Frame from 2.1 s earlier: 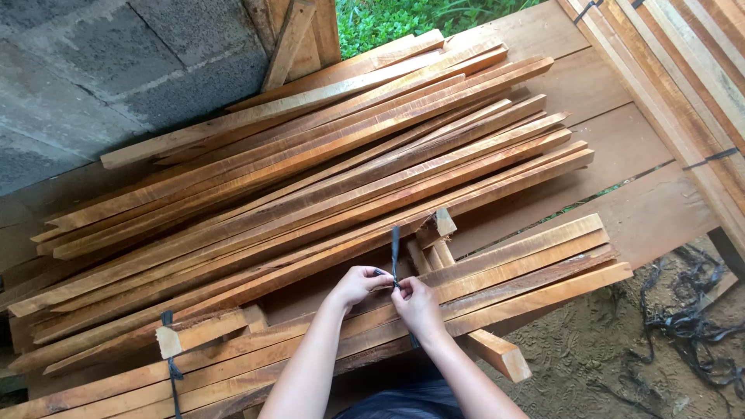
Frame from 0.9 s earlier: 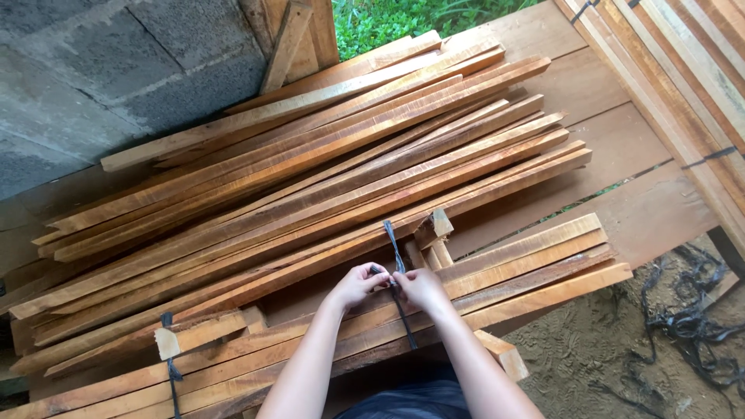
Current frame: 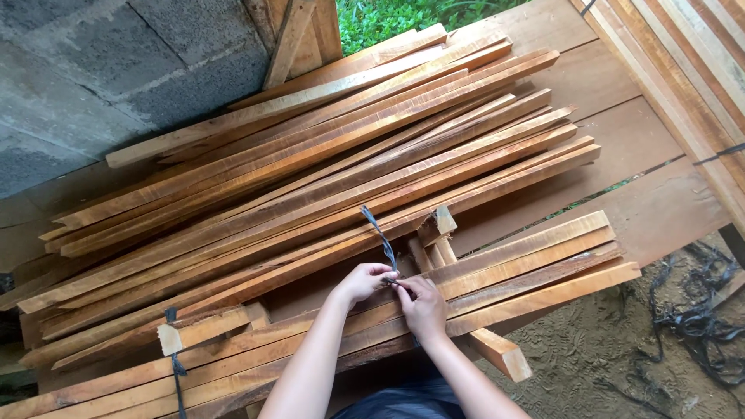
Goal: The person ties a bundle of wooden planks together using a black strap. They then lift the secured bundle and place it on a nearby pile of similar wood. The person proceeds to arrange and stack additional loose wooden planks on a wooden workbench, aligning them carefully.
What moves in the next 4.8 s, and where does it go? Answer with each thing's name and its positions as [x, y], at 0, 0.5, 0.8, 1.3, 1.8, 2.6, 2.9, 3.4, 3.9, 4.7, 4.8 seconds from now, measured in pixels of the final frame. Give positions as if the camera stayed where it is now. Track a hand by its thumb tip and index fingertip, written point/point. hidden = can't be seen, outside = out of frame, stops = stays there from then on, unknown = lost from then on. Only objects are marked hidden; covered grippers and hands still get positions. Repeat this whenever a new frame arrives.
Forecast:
black strap: [395, 280] [397, 274] [397, 271] [389, 264] [388, 278] [384, 264] [392, 266] [390, 266] [397, 268] stops
left hand: [394, 276]/[398, 276] [393, 268]/[396, 271] [390, 265]/[396, 271] [385, 258]/[391, 264] [385, 257]/[390, 262] [376, 257]/[382, 262] [389, 260]/[390, 260] [390, 262]/[392, 269] [390, 264]/[394, 273] [393, 275]/[394, 275] [392, 275]/[394, 275]
right hand: [397, 287]/[397, 283] [398, 279]/[402, 275] [397, 277]/[402, 276] [394, 271]/[391, 277] [391, 296]/[392, 292] [387, 268]/[392, 274] [392, 272]/[391, 268] [393, 272]/[389, 267] [398, 267]/[396, 274] [400, 281]/[394, 269] [400, 281]/[394, 271]

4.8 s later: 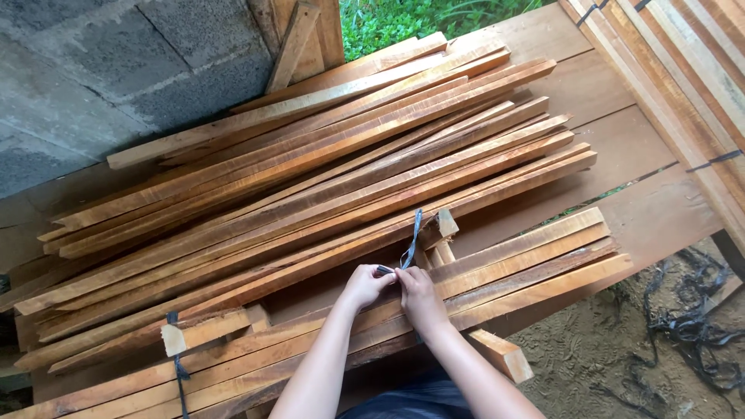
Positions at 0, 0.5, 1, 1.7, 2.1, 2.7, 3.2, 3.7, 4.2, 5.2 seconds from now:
black strap: [398, 270] [402, 274] [405, 274] [404, 281] [405, 281] [403, 274] [406, 291] [403, 287] [393, 289] [394, 285]
left hand: [394, 276]/[396, 276] [396, 278]/[397, 277] [397, 276]/[398, 276] [398, 276]/[399, 277] [400, 275]/[401, 277] [402, 262]/[403, 272] [403, 261]/[401, 267] [398, 255]/[398, 262] [390, 256]/[391, 259] [390, 289]/[392, 290]
right hand: [403, 282]/[397, 271] [405, 277]/[403, 275] [406, 278]/[407, 278] [389, 285]/[407, 294] [400, 285]/[408, 289] [403, 280]/[412, 285] [406, 305]/[413, 309] [405, 301]/[412, 305] [392, 265]/[393, 261] [384, 251]/[383, 256]

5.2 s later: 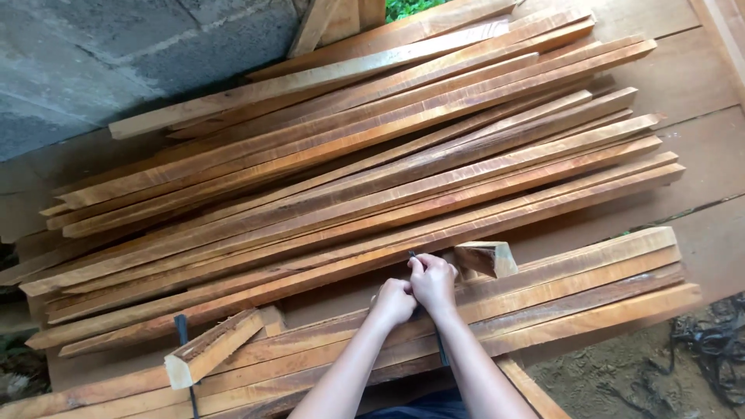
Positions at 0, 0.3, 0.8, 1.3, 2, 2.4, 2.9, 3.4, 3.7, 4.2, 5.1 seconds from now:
bundle of wooden planks: [363, 348] [363, 348] [343, 367] [347, 359] [329, 369] [304, 382] [299, 361] [296, 365] [282, 375] [291, 392] [331, 365]
left hand: [415, 299]/[416, 299] [417, 301]/[419, 296] [405, 388]/[372, 313] [390, 380]/[373, 315] [357, 401]/[356, 394] outside [182, 417]/[216, 392] [187, 410]/[216, 386] [179, 406]/[211, 390] outside/[281, 392] [344, 390]/[335, 323]
right hand: [413, 259]/[411, 263] [414, 261]/[413, 260] [402, 370]/[438, 317] [412, 386]/[414, 308] [341, 363]/[344, 324] [206, 416]/[208, 377] [166, 384]/[220, 353] [158, 386]/[201, 355] [140, 392]/[145, 350] [361, 399]/[362, 334] [369, 394]/[367, 313]

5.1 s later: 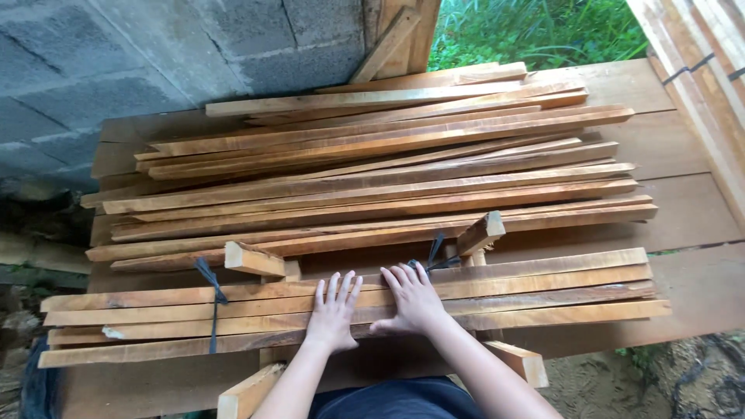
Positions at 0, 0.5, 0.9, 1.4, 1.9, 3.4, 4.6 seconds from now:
bundle of wooden planks: [349, 310] [351, 311] [342, 314] [349, 318] [346, 346] [378, 324] [354, 339]
left hand: [353, 343]/[357, 277] [358, 346]/[359, 282] [352, 339]/[353, 291] [354, 336]/[337, 287] [348, 367]/[337, 321] [486, 296]/[468, 300] [406, 354]/[390, 298]
right hand: [379, 337]/[388, 266] [367, 311]/[390, 291] [357, 320]/[382, 283] [363, 332]/[387, 286] [384, 365]/[384, 315] [484, 307]/[455, 304] [423, 340]/[428, 336]

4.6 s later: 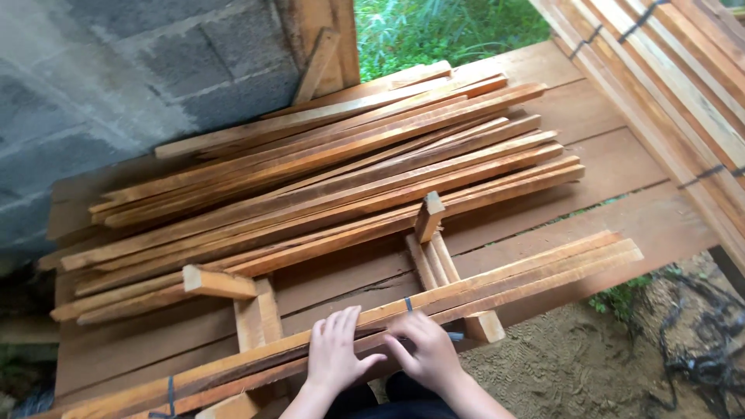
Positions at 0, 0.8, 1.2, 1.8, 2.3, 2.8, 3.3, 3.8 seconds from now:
bundle of wooden planks: [324, 351] [312, 357] [306, 364] [281, 372] [267, 362] [271, 360] [313, 366] [316, 371]
left hand: [380, 357]/[356, 305] [361, 365]/[345, 320] [253, 389]/[236, 376] outside/[173, 410] outside/[213, 396] [164, 418]/[198, 398] [322, 409]/[335, 410] [311, 365]/[323, 361]
right hand: [388, 338]/[393, 334] [345, 311]/[360, 318] [302, 335]/[313, 331] [146, 398]/[186, 378] [134, 409]/[188, 387] [177, 393]/[198, 366] [320, 323]/[343, 334] [319, 344]/[345, 364]

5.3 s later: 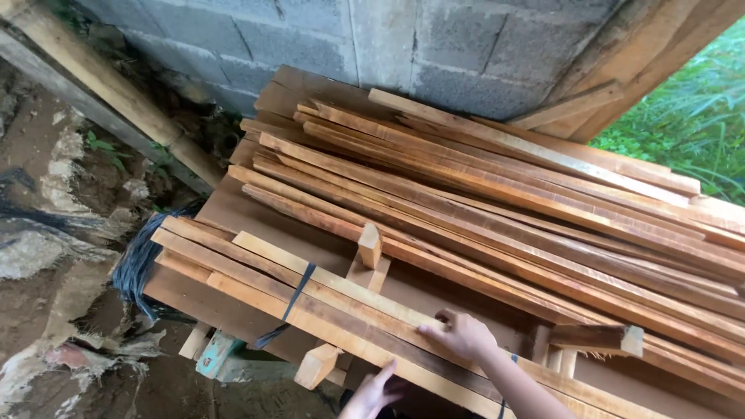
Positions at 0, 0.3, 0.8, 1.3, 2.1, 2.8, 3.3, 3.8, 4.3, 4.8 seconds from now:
bundle of wooden planks: [398, 345] [402, 340] [388, 328] [361, 317] [412, 353] [427, 356] [431, 356] [430, 359] [438, 362] [418, 362]
left hand: [388, 358]/[392, 359] [313, 381]/[319, 388] [262, 301]/[262, 308] [276, 298]/[275, 312] [442, 358]/[432, 322] [535, 380]/[499, 337] [566, 402]/[527, 356] [564, 402]/[541, 360] [451, 328]/[427, 316] [446, 360]/[421, 322]
right hand: [420, 328]/[439, 318] [366, 313]/[367, 295] [275, 268]/[310, 264] [273, 270]/[306, 265] [455, 399]/[435, 418] [522, 414]/[480, 412] [532, 407]/[499, 408] [522, 410]/[485, 414] [482, 353]/[496, 348] [455, 371]/[472, 357]

